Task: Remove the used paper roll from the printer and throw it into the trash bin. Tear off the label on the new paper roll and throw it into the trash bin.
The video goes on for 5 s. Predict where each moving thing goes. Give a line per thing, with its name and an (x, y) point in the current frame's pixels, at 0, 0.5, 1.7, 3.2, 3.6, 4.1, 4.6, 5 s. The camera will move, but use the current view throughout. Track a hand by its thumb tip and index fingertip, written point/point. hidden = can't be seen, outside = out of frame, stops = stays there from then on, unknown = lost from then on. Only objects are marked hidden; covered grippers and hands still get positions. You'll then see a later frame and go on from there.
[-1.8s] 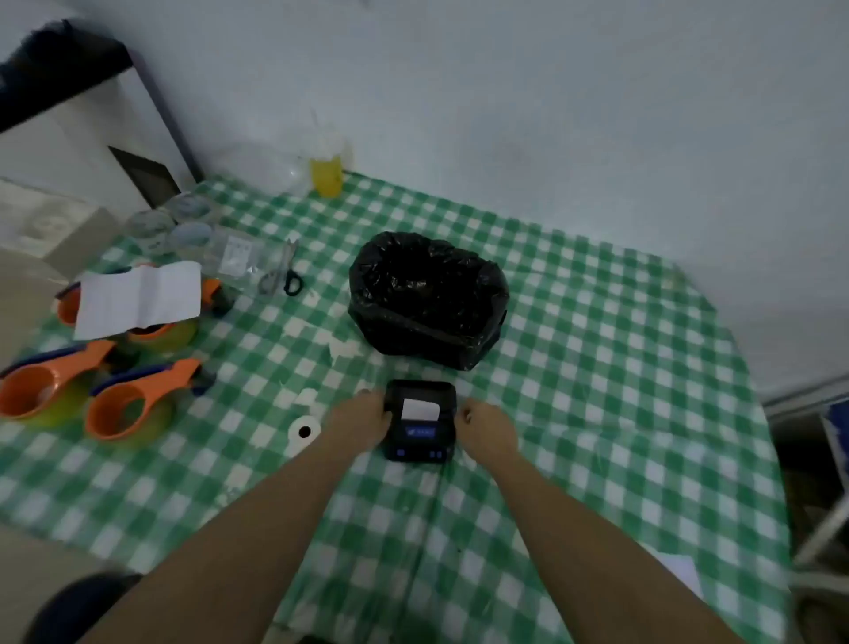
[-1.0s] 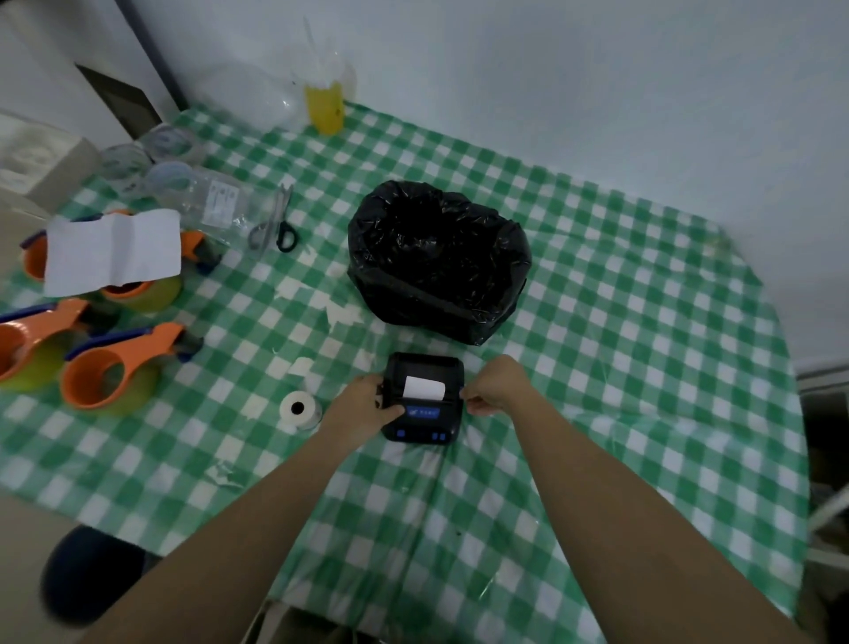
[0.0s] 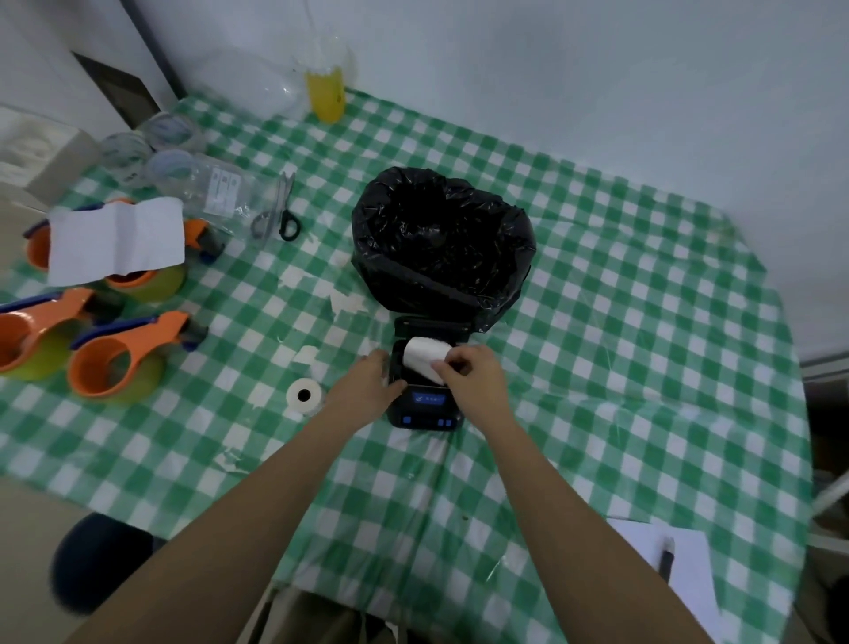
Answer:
small used paper roll: (427, 357) (437, 250) (432, 270) stops
full white paper roll: (305, 397) hidden (417, 354) (415, 359) (420, 360) (424, 360) stops
red-bordered sticker label: hidden hidden (415, 340) (417, 341) (434, 343) (444, 339) (426, 342) (432, 341)
left hand: (402, 380)/(388, 359) (352, 358)/(345, 338) (397, 312)/(403, 337) (401, 307)/(392, 342) (401, 318)/(395, 336) (398, 329)/(401, 326) (410, 330)/(413, 322) (414, 332)/(421, 322)
right hand: (436, 363)/(442, 368) (442, 269)/(447, 267) (435, 330)/(416, 330) (428, 339)/(418, 346) (448, 338)/(438, 350) (459, 329)/(445, 344) (434, 327)/(418, 325) (438, 329)/(426, 336)

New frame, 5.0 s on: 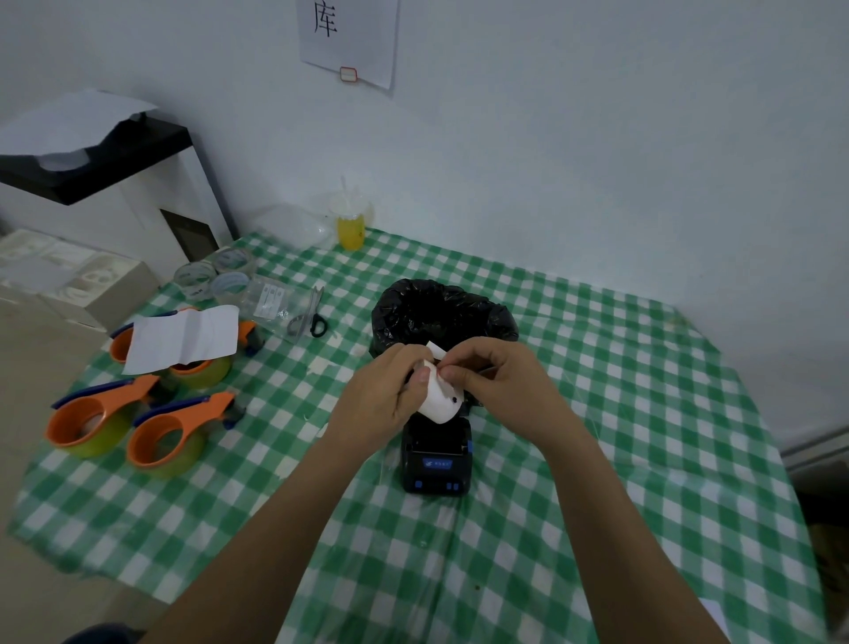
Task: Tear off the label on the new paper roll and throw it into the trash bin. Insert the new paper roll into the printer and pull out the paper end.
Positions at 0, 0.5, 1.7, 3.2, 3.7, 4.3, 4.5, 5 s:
full white paper roll: (439, 397) (434, 389) (411, 376) (438, 394) (443, 423) (434, 437) stops
left hand: (429, 362)/(432, 366) (416, 359)/(426, 359) (393, 347)/(398, 362) (434, 396)/(451, 373) (424, 405)/(426, 404) (415, 399)/(417, 385) stops
right hand: (444, 369)/(436, 371) (457, 362)/(449, 366) (468, 326)/(461, 320) (445, 406)/(439, 355) (437, 431)/(446, 404) (433, 445)/(435, 423) (444, 449)/(435, 429) (446, 453)/(447, 452)

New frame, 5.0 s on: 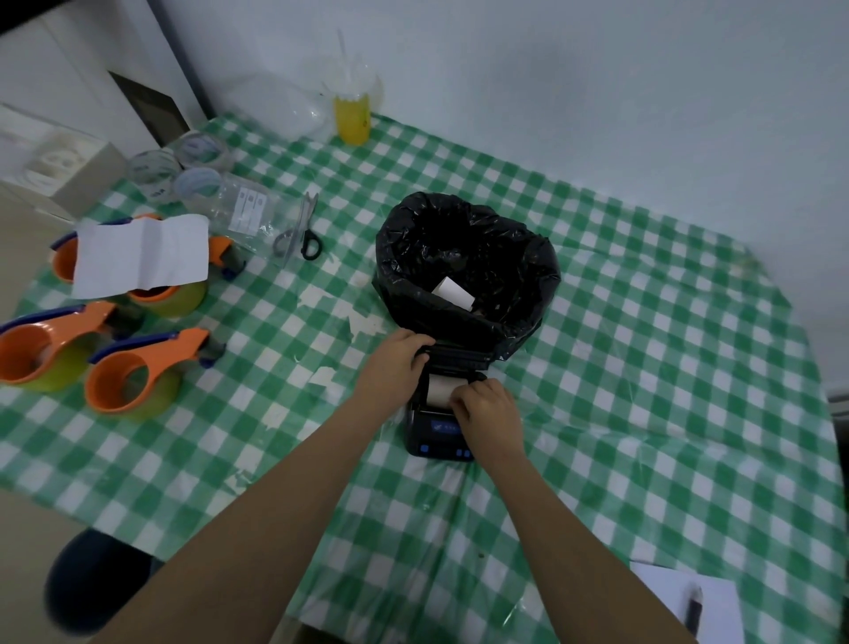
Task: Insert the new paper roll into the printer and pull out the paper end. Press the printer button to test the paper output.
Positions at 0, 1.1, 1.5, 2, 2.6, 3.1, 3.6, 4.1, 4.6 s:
left hand: (423, 353)/(430, 338) (421, 362)/(429, 349) (425, 379)/(430, 360) (425, 398)/(425, 383) (418, 399)/(412, 381) (411, 402)/(412, 394) (423, 449)/(415, 415) (422, 449)/(418, 423) (424, 448)/(416, 424)
right hand: (457, 414)/(459, 414) (474, 426)/(464, 422) (467, 410)/(462, 415) (461, 408)/(461, 410) (484, 390)/(475, 375) (492, 402)/(484, 395) (488, 454)/(488, 416) (489, 457)/(490, 415) (490, 455)/(495, 420)

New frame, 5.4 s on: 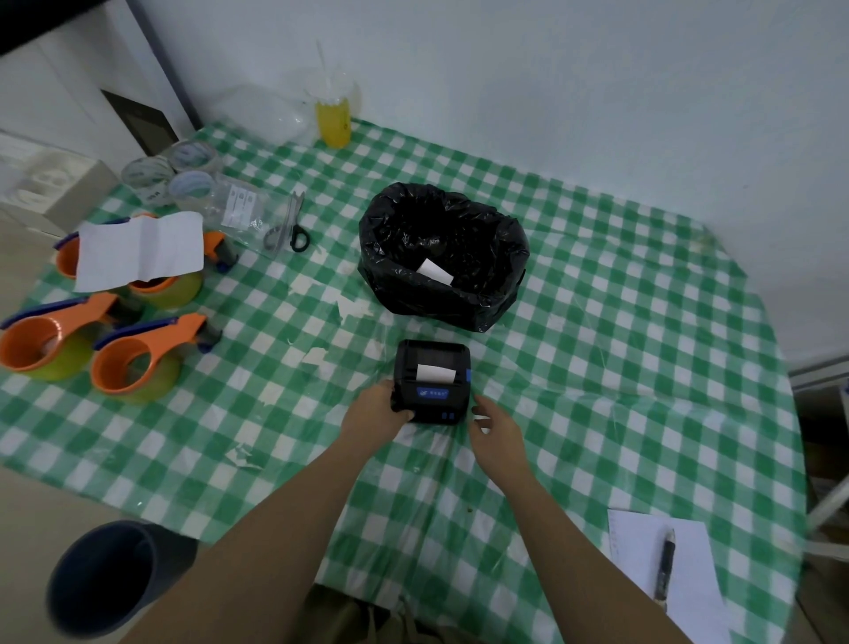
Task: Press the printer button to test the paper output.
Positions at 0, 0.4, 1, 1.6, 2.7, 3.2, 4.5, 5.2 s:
left hand: (410, 412)/(403, 393) (410, 412)/(403, 392) (410, 412)/(403, 392) (410, 412)/(404, 395) (399, 413)/(394, 392) (394, 416)/(387, 391) (388, 397)/(385, 381) (383, 394)/(383, 380)
right hand: (475, 419)/(479, 394) (474, 421)/(477, 396) (470, 423)/(473, 398) (469, 426)/(473, 397) (453, 415)/(467, 394) (453, 413)/(470, 393) (464, 405)/(472, 381) (470, 402)/(469, 378)

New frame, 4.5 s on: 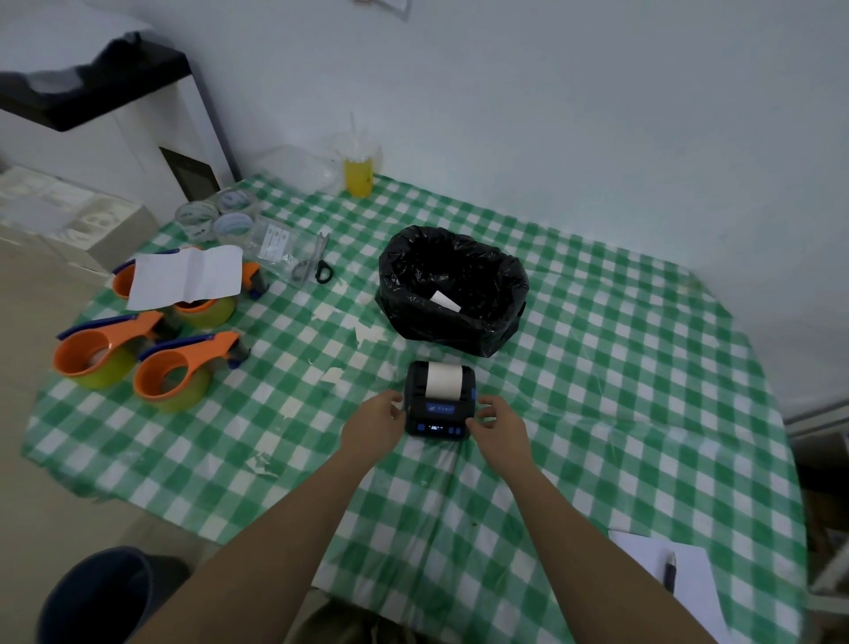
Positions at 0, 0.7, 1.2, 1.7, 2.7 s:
left hand: (401, 408)/(398, 395) (397, 404)/(397, 393) (399, 401)/(396, 390) (391, 396)/(399, 387) (397, 384)/(405, 375)

